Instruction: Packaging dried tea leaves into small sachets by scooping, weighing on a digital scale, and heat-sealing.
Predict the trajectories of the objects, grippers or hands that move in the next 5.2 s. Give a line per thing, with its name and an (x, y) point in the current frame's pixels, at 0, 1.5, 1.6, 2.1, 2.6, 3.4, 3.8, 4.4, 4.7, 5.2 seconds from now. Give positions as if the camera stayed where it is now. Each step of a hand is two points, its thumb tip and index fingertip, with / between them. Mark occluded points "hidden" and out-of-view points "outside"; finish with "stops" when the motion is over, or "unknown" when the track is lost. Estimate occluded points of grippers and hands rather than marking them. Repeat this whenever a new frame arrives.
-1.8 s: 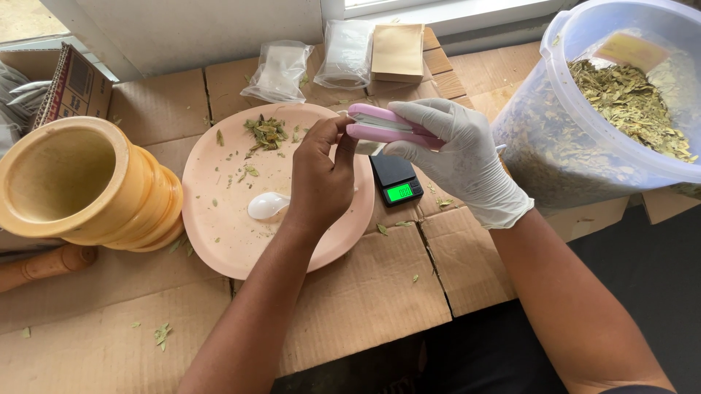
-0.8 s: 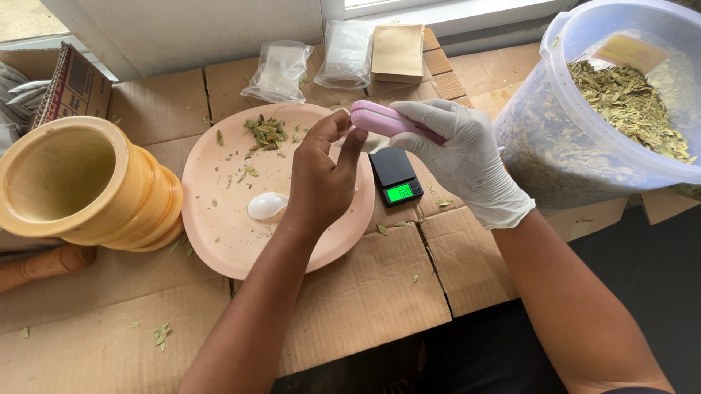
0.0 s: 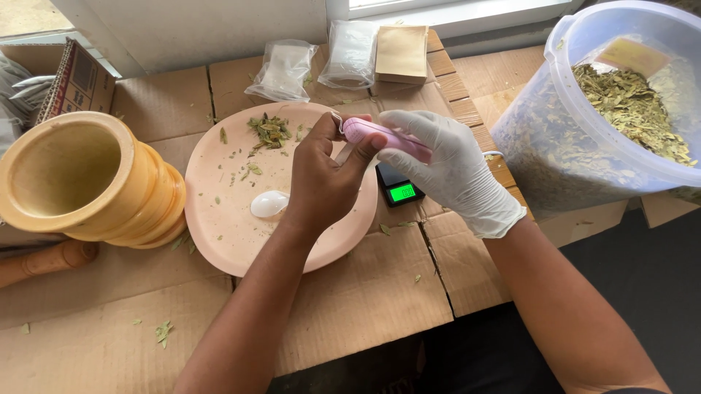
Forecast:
pink heat sealer: (389, 139) (387, 141) (388, 141) (389, 142) (389, 142) (389, 142) (389, 142) (389, 143) (390, 143) (407, 103)
filled white tea sachet: (348, 153) (348, 157) (348, 157) (348, 157) (348, 158) (348, 158) (348, 159) (348, 159) (350, 158) (380, 130)
left hand: (386, 136)/(368, 122) (383, 140)/(367, 124) (383, 140)/(367, 126) (384, 139)/(369, 126) (385, 139)/(369, 127) (389, 142)/(372, 129) (390, 142)/(372, 130) (388, 142)/(373, 130) (388, 142)/(371, 128) (384, 153)/(374, 132)
right hand: (378, 154)/(377, 119) (381, 150)/(393, 154) (381, 152)/(393, 154) (381, 152)/(394, 156) (382, 149)/(393, 154) (382, 151)/(393, 156) (382, 152)/(392, 155) (383, 151)/(395, 156) (383, 151)/(396, 156) (414, 112)/(413, 141)

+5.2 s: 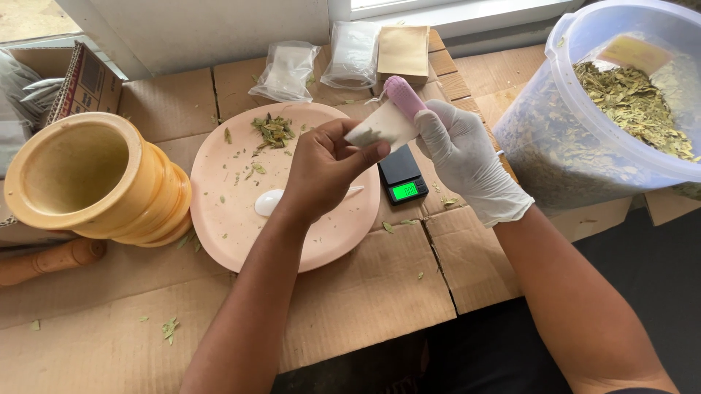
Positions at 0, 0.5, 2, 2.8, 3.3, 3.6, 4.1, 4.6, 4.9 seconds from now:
pink heat sealer: (409, 102) (414, 98) (400, 120) (400, 120) (398, 121) (397, 121) (396, 122) (419, 116) (409, 136)
filled white tea sachet: (382, 128) (388, 127) (381, 147) (383, 146) (382, 147) (381, 147) (380, 146) (347, 122) (348, 121)
left hand: (386, 150)/(376, 130) (392, 153)/(378, 144) (375, 127)/(368, 128) (376, 125)/(369, 127) (378, 127)/(369, 129) (376, 126)/(369, 129) (375, 126)/(368, 129) (328, 105)/(330, 111) (331, 107)/(333, 112)
right hand: (415, 110)/(415, 139) (426, 106)/(423, 136) (402, 124)/(411, 142) (402, 125)/(413, 144) (400, 128)/(413, 146) (400, 127)/(410, 144) (400, 128)/(408, 144) (408, 129)/(420, 113) (387, 141)/(384, 92)

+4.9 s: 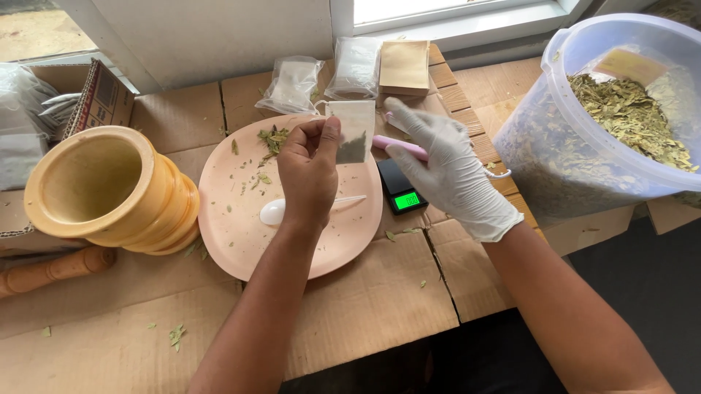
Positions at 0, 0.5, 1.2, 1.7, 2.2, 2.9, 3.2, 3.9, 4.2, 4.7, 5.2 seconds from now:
pink heat sealer: (410, 147) (432, 145) stops
filled white tea sachet: (350, 132) (364, 126) (286, 105) outside outside (109, 161) (105, 160) hidden hidden hidden hidden
left hand: (334, 119)/(336, 124) (352, 125)/(335, 122) (272, 134)/(276, 117) outside outside (95, 172)/(99, 160) (86, 155)/(91, 148) (9, 120)/(27, 121) (50, 106)/(52, 72) (213, 121)/(192, 59) (245, 221)/(233, 177)
right hand: (389, 152)/(385, 105) (384, 152)/(378, 127) (317, 132)/(309, 93) outside (6, 124)/outside (83, 144)/(96, 139) (68, 143)/(90, 138) outside/(31, 115) (41, 89)/(23, 83) (199, 98)/(190, 103) (328, 188)/(333, 154)

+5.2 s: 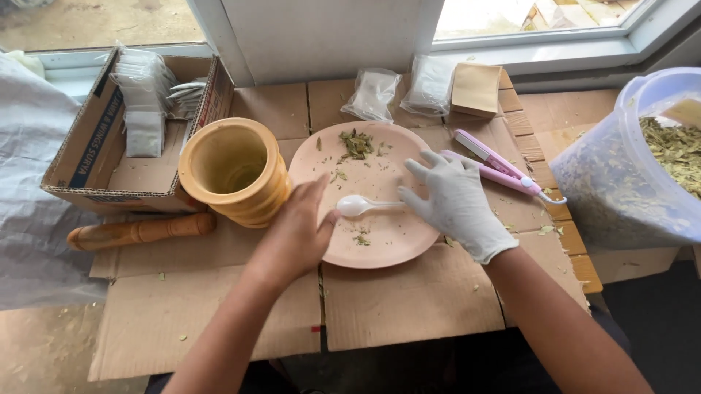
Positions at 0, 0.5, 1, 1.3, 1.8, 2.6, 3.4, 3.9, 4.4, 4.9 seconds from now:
clear plastic pack of empty sachets: (372, 95) (372, 95) (372, 95) (372, 95) (378, 84) (433, 71) (436, 80) stops
pink plate: (367, 195) (367, 195) (367, 195) (367, 195) (367, 195) (367, 195) (379, 199) (364, 165) (362, 165) (349, 144)
left hand: (338, 213)/(329, 175) (346, 234)/(315, 205) (345, 228)/(322, 204) (353, 212)/(340, 184) (359, 121)/(362, 95) (419, 103)/(426, 80) (342, 174)/(331, 149) (344, 149)/(336, 128) (375, 221)/(369, 175) (356, 207)/(366, 181)
right hand: (400, 194)/(407, 164) (418, 196)/(433, 165) (429, 185)/(436, 163) (390, 151)/(383, 115) (367, 113)/(365, 94) (430, 99)/(429, 85) (418, 180)/(427, 158) (392, 169)/(401, 133) (367, 210)/(368, 161) (382, 221)/(369, 172)

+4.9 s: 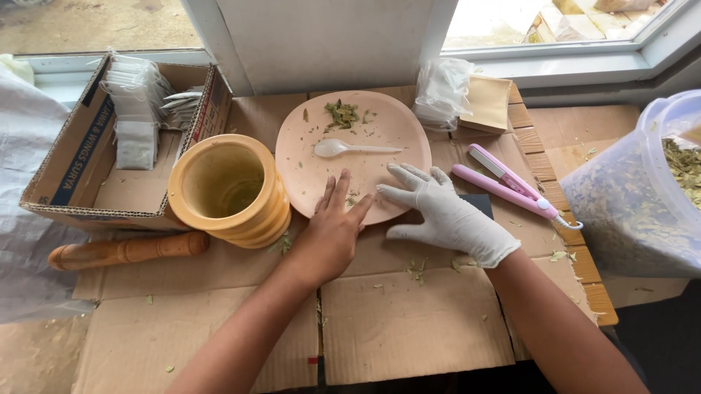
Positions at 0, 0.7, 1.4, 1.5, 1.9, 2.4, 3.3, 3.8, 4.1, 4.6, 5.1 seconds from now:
pink plate: (353, 158) (339, 136) stops
wooden mortar: (229, 192) (229, 192) (238, 189) (234, 191) (289, 214) (375, 207) (354, 210) stops
left hand: (358, 224)/(369, 196) (333, 194)/(342, 159) (215, 186)/(213, 160) (217, 186)/(209, 163) (293, 223)/(285, 197) (398, 243)/(389, 211) (554, 191)/(573, 131) (698, 183)/outside (675, 189)/(679, 188) (678, 184)/outside (675, 184)/outside
right hand: (385, 240)/(373, 187) (359, 186)/(355, 152) (240, 232)/(240, 150) (237, 227)/(237, 168) (299, 252)/(305, 198) (384, 259)/(399, 190) (601, 168)/(610, 118) (685, 203)/(658, 190) (629, 229)/(635, 210) (634, 233)/(618, 211) (637, 200)/(611, 176)

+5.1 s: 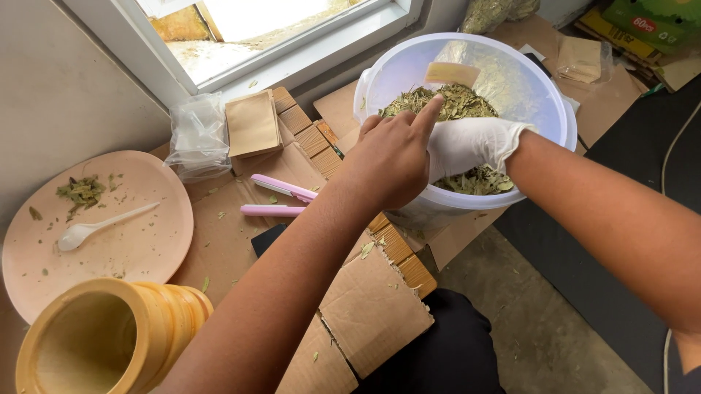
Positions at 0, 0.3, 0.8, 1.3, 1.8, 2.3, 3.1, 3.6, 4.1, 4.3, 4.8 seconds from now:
handful of dried tea leaves: hidden hidden hidden (424, 112) (439, 86) (430, 115) (391, 67) (85, 245) (73, 316) (69, 326) (74, 370)
left hand: (412, 147)/(439, 99) (410, 146)/(438, 66) (405, 153)/(437, 62) (405, 152)/(437, 65) (415, 121)/(381, 40) (407, 118)/(371, 47) (332, 105)/(330, 71) outside/(57, 250) outside outside outside
right hand: (429, 152)/(406, 137) (412, 133)/(426, 135) (418, 133)/(420, 137) (422, 132)/(442, 130) (426, 107)/(416, 94) (429, 136)/(418, 132) (373, 84)/(362, 72) (81, 270)/(57, 264) (64, 339)/(31, 327) (65, 354)/(19, 337) (66, 384)/(27, 380)

